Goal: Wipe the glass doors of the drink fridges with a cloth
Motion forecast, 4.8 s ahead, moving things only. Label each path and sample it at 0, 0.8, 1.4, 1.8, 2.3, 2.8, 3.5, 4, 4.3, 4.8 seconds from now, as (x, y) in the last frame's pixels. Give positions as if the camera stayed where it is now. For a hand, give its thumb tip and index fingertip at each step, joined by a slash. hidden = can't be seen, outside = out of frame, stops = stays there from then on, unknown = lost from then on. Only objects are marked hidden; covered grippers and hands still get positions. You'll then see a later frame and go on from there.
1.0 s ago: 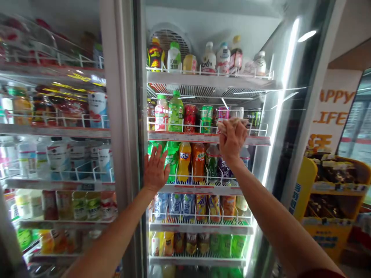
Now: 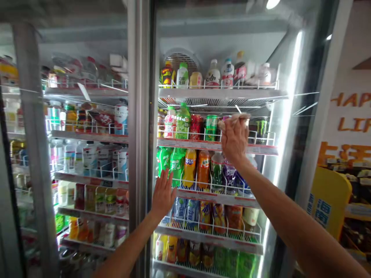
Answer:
beige cleaning cloth: (234, 121) (167, 207) (188, 182) (202, 202) (226, 206) (257, 213) (277, 163) (231, 164) (204, 210) (189, 195)
left hand: (174, 188)/(172, 173) (143, 223)/(146, 207) (157, 204)/(159, 190) (165, 201)/(168, 186) (189, 203)/(190, 189) (211, 210)/(213, 193) (199, 215)/(203, 199) (178, 220)/(181, 203) (167, 219)/(169, 202) (158, 216)/(160, 200)
right hand: (221, 143)/(222, 128) (169, 208)/(162, 205) (194, 192)/(184, 188) (208, 204)/(196, 201) (234, 207)/(221, 204) (264, 211)/(251, 208) (267, 187)/(259, 176) (230, 189)/(221, 178) (209, 216)/(198, 210) (193, 207)/(183, 201)

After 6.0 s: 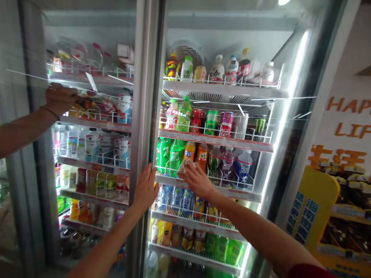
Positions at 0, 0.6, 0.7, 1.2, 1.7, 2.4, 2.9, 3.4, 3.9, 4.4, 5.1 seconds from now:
beige cleaning cloth: (185, 168) (158, 156) (175, 127) (256, 126) (282, 137) (258, 142) (229, 157) (194, 128) (182, 96) (224, 67) (229, 73)
left hand: (157, 181)/(157, 167) (156, 170)/(153, 156) (160, 167)/(157, 152) (168, 152)/(164, 138) (166, 156)/(162, 142) (192, 189)/(196, 174) (158, 173)/(162, 160) (155, 170)/(159, 157) (156, 146)/(159, 133) (165, 108)/(166, 94) (168, 110)/(165, 95)
right hand: (188, 176)/(180, 168) (165, 164)/(157, 160) (176, 146)/(169, 139) (241, 140)/(236, 129) (269, 154)/(268, 142) (248, 156)/(245, 145) (224, 169)/(216, 161) (192, 149)/(184, 138) (177, 117)/(171, 108) (215, 81)/(215, 69) (220, 91)/(220, 79)

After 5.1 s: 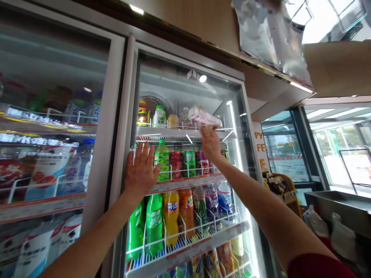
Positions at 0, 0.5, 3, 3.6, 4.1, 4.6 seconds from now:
beige cleaning cloth: (210, 126) (245, 131) (224, 185) (189, 167) (161, 176) (195, 170)
left hand: (159, 163)/(155, 146) (160, 163)/(156, 147) (214, 223)/(203, 223) (197, 179)/(191, 166) (179, 184)/(178, 172) (198, 178)/(198, 167)
right hand: (205, 138)/(203, 129) (237, 134)/(234, 126) unknown

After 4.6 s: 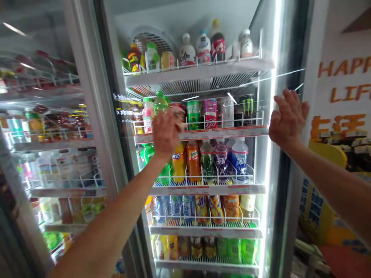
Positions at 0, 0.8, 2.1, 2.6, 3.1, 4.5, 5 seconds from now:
beige cleaning cloth: (174, 119) (225, 106) (174, 65) (204, 102) (199, 115) (198, 118) (181, 122)
left hand: (179, 129)/(180, 116) (226, 116)/(232, 102) (183, 78)/(184, 64) (200, 109)/(207, 97) (197, 123)/(202, 110) (195, 126)/(199, 113) (181, 133)/(181, 119)

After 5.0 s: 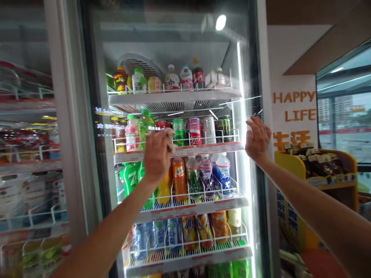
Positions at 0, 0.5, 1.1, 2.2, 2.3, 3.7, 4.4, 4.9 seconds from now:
beige cleaning cloth: (166, 141) (178, 149) (192, 160) (196, 143) (184, 140) (198, 138) (133, 135) (188, 133)

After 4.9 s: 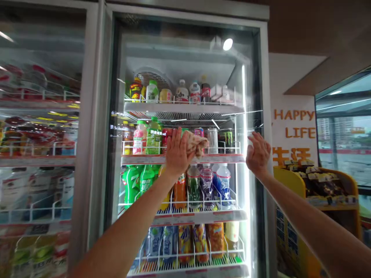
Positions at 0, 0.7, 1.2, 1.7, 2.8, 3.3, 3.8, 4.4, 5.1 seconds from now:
beige cleaning cloth: (194, 144) (226, 145) (211, 158) (208, 173) (248, 169) (250, 175) (253, 176) (218, 181) (202, 212)
left hand: (195, 154)/(192, 136) (166, 163)/(162, 146) (164, 164)/(160, 147) (161, 167)/(159, 150) (157, 184)/(155, 169) unknown
right hand: (250, 146)/(247, 138) (219, 150)/(218, 141) (210, 168)/(209, 155) (209, 183)/(204, 172) (233, 178)/(243, 165) (236, 183)/(244, 170) (239, 185)/(247, 173) (219, 197)/(218, 185) (214, 211)/(200, 206)

